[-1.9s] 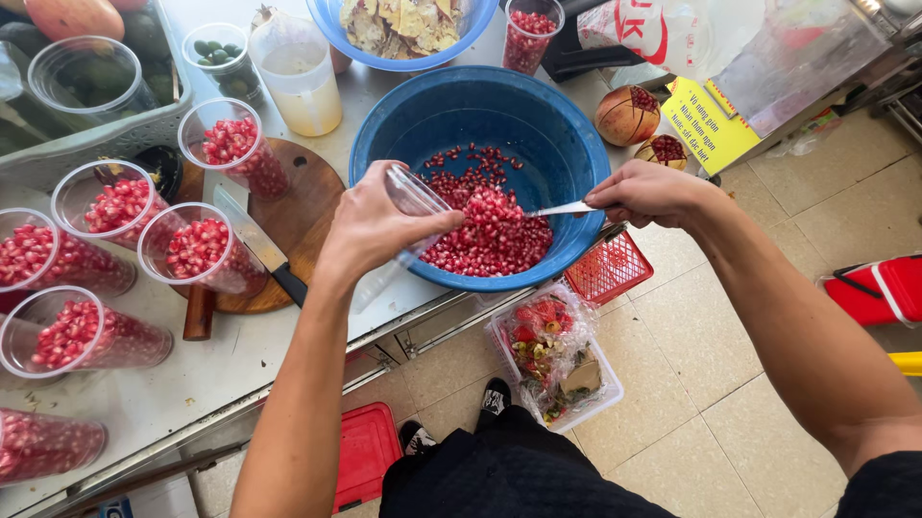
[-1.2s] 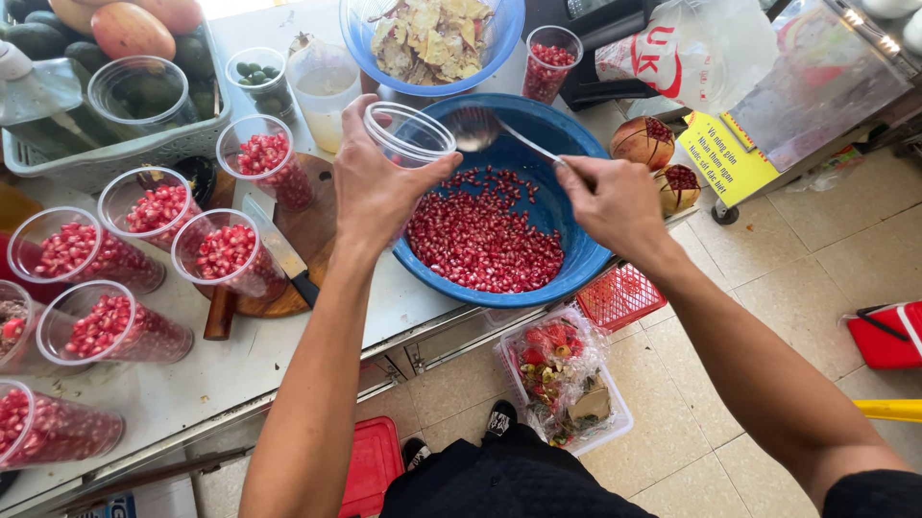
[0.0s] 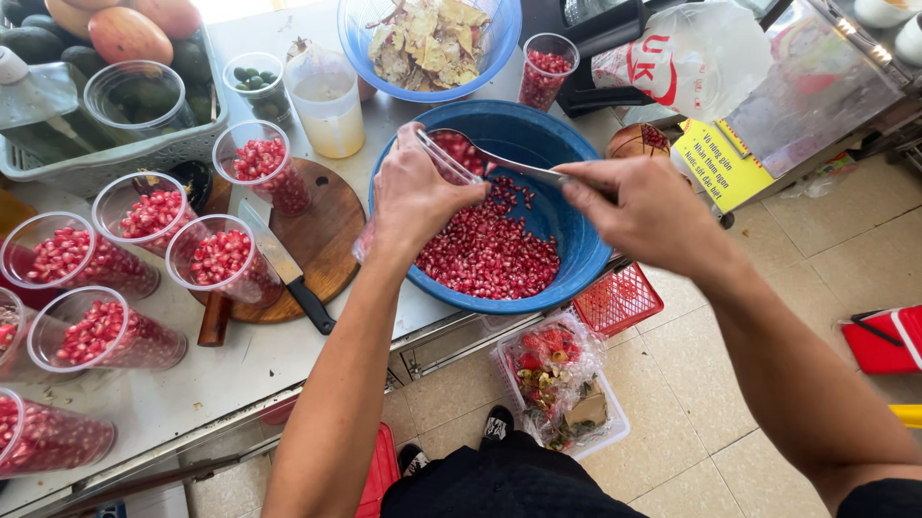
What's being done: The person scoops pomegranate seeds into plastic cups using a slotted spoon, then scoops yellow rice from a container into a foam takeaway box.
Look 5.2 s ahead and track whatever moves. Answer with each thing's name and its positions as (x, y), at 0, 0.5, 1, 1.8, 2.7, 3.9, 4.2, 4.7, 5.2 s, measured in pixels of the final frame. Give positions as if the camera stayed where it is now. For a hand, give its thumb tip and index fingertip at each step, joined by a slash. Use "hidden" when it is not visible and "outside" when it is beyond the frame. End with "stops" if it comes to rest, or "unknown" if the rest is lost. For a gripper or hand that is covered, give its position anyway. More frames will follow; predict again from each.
metal slotted spoon: (511, 164) (555, 194) (529, 255) (541, 122) (504, 251) (563, 142) (568, 227) (573, 218) (562, 154)
clear plastic cup: (439, 170) (388, 175) (397, 184) (474, 153) (382, 175) (457, 162) (421, 180) (441, 186) (494, 171)
clear plastic cup: (418, 194) (391, 193) (396, 201) (469, 173) (387, 190) (457, 178) (422, 196) (439, 202) (488, 189)
left hand: (485, 187)/(415, 128) (436, 177)/(350, 115) (442, 189)/(365, 121) (519, 157)/(448, 101) (425, 182)/(345, 118) (500, 173)/(426, 104) (463, 196)/(389, 129) (477, 207)/(414, 137) (531, 197)/(470, 123)
right hand: (567, 189)/(559, 169) (584, 215)/(585, 213) (564, 247)/(555, 257) (603, 193)/(602, 164) (533, 242)/(526, 247) (605, 181)/(603, 165) (598, 241)/(596, 242) (632, 211)/(627, 222) (642, 169)/(632, 165)

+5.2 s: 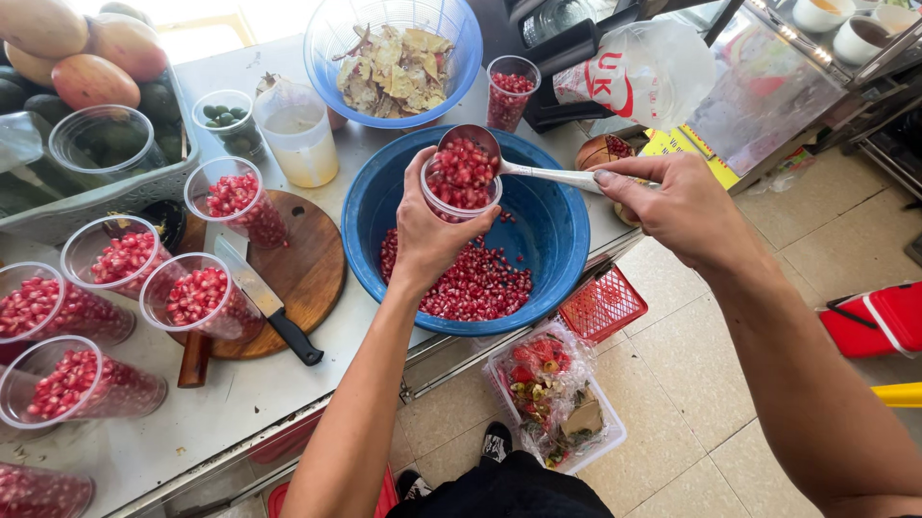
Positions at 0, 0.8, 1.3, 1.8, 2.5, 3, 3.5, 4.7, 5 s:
metal slotted spoon: (524, 170) (523, 172) (506, 257) (492, 271) (463, 300) (463, 300) (463, 300) (535, 264) (481, 289)
clear plastic cup: (460, 191) (423, 198) (452, 207) (324, 319) (167, 384) (149, 409) (156, 394) stops
clear plastic cup: (457, 209) (428, 215) (458, 222) (318, 356) outside outside outside (354, 304) (348, 306)
left hand: (498, 213)/(434, 146) (468, 213)/(396, 151) (497, 224)/(430, 156) (379, 344)/(219, 304) outside outside (211, 515)/(36, 476) (366, 270)/(344, 240) (366, 280)/(342, 240)
right hand: (599, 180)/(590, 177) (599, 184)/(593, 194) (526, 273)/(539, 267) (347, 390)/(292, 272) (111, 487)/(38, 363) (90, 492)/(75, 393) (252, 347)/(253, 309) (571, 260)/(573, 264) (524, 278)/(518, 290)

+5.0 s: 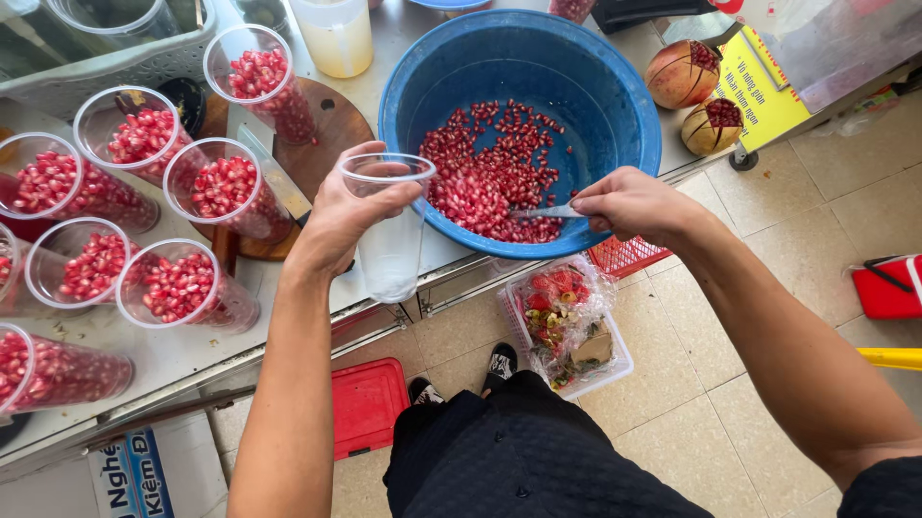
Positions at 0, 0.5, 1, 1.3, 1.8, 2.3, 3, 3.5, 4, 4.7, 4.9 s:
metal slotted spoon: (536, 213) (561, 128) (591, 111) (527, 161) (532, 168) (530, 59) (486, 143) (554, 162) (600, 51) (545, 199) (538, 211)
clear plastic cup: (389, 219) (458, 150) (402, 152) (393, 185) (399, 181) (437, 100) (389, 169) (412, 169) (489, 79) (371, 126) (378, 121)
left hand: (413, 190)/(384, 143) (505, 166)/(445, 108) (459, 144)/(373, 74) (441, 172)/(365, 120) (448, 186)/(388, 120) (485, 108)/(392, 26) (436, 160)/(353, 100) (465, 175)/(398, 95) (549, 79)/outside (429, 140)/(317, 56) (437, 139)/(326, 49)
right hand: (579, 206)/(570, 219) (621, 150)/(612, 143) (609, 138)/(614, 137) (563, 180)/(563, 182) (589, 162)/(582, 170) (624, 141)/(618, 112) (525, 161)/(519, 152) (609, 142)/(601, 152) (667, 131)/(662, 92) (589, 216)/(583, 209) (579, 200)/(572, 210)

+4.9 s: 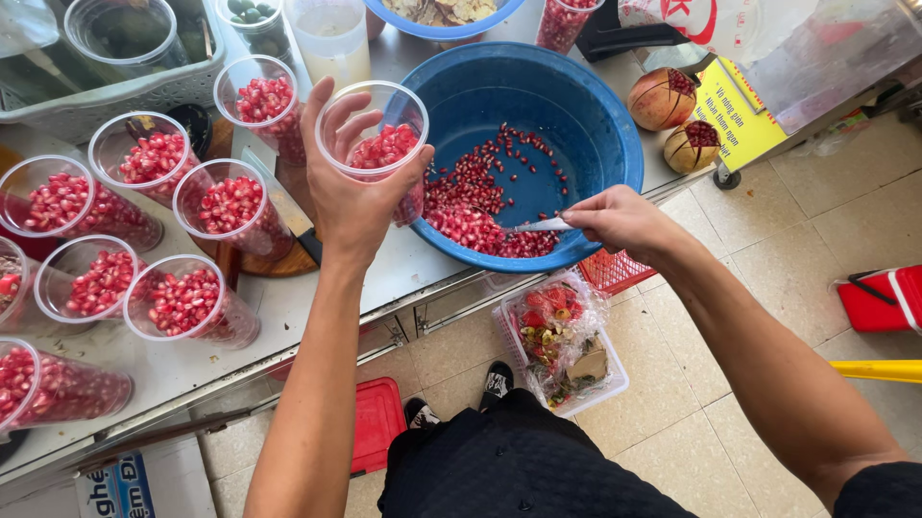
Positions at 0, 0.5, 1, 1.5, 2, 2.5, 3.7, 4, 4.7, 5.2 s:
metal slotted spoon: (527, 226) (627, 102) (612, 39) (527, 127) (582, 113) (617, 65) (554, 118) (537, 170) (467, 188) (467, 188)
clear plastic cup: (377, 144) (470, 121) (517, 105) (441, 115) (456, 124) (523, 110) (346, 93) (335, 172) (293, 293) (295, 287)
left hand: (432, 159)/(330, 79) (515, 140)/(443, 52) (564, 122)/(491, 34) (490, 123)/(402, 44) (502, 133)/(421, 57) (569, 126)/(492, 30) (409, 95)/(247, 33) (383, 158)/(249, 130) (339, 289)/(194, 273) (335, 293)/(206, 258)
right hand: (566, 216)/(560, 225) (712, 88)/(700, 100) (683, 137)/(684, 106) (559, 157)/(557, 148) (646, 122)/(642, 118) (693, 103)/(687, 89) (610, 129)/(609, 126) (582, 172)/(583, 169) (316, 160)/(326, 151) (317, 170)/(326, 154)

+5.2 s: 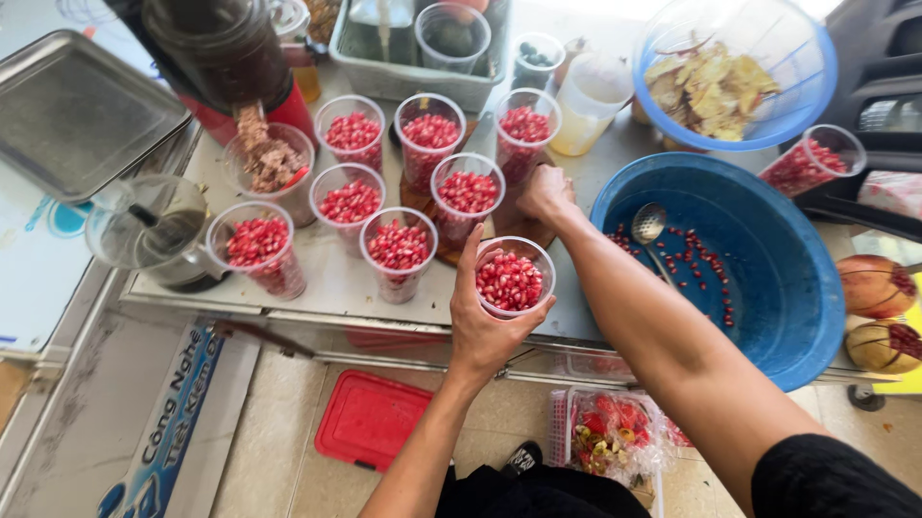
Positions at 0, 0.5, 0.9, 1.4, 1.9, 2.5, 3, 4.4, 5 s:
clear plastic cup: (399, 253) (399, 253) (399, 253) (390, 258) (571, 208) (764, 265) (780, 269) (437, 262) (562, 327)
clear plastic cup: (510, 281) (563, 195) (553, 197) (543, 197) stops
left hand: (550, 303)/(477, 226) (604, 203)/(534, 148) (590, 207)/(509, 159) (576, 217)/(499, 161) (556, 238)/(536, 188) (767, 303)/(770, 217) (790, 306)/(784, 232) (475, 270)/(404, 232) (738, 425)/(732, 372)
right hand: (525, 195)/(537, 187) (667, 239)/(660, 231) (616, 228)/(613, 214) (378, 291)/(386, 193) (552, 255)/(597, 132) (766, 290)/(797, 219) (790, 281)/(771, 247) (722, 277)/(714, 267) (895, 428)/outside

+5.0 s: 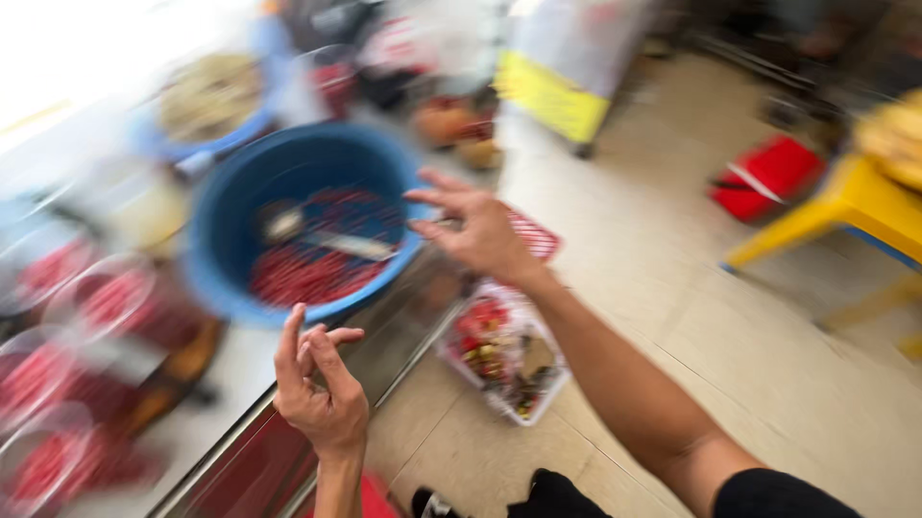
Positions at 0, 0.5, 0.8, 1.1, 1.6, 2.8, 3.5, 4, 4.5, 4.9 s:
yellow plastic bag of bread rolls: (893, 137) (893, 137) (893, 137) (893, 137) (893, 137) outside outside outside outside hidden
left hand: (337, 335)/(295, 311) (845, 232)/(814, 210) outside outside outside outside outside outside outside (863, 103)/(856, 112)
right hand: (430, 228)/(419, 194) (885, 240)/(894, 222) outside outside outside outside outside unknown

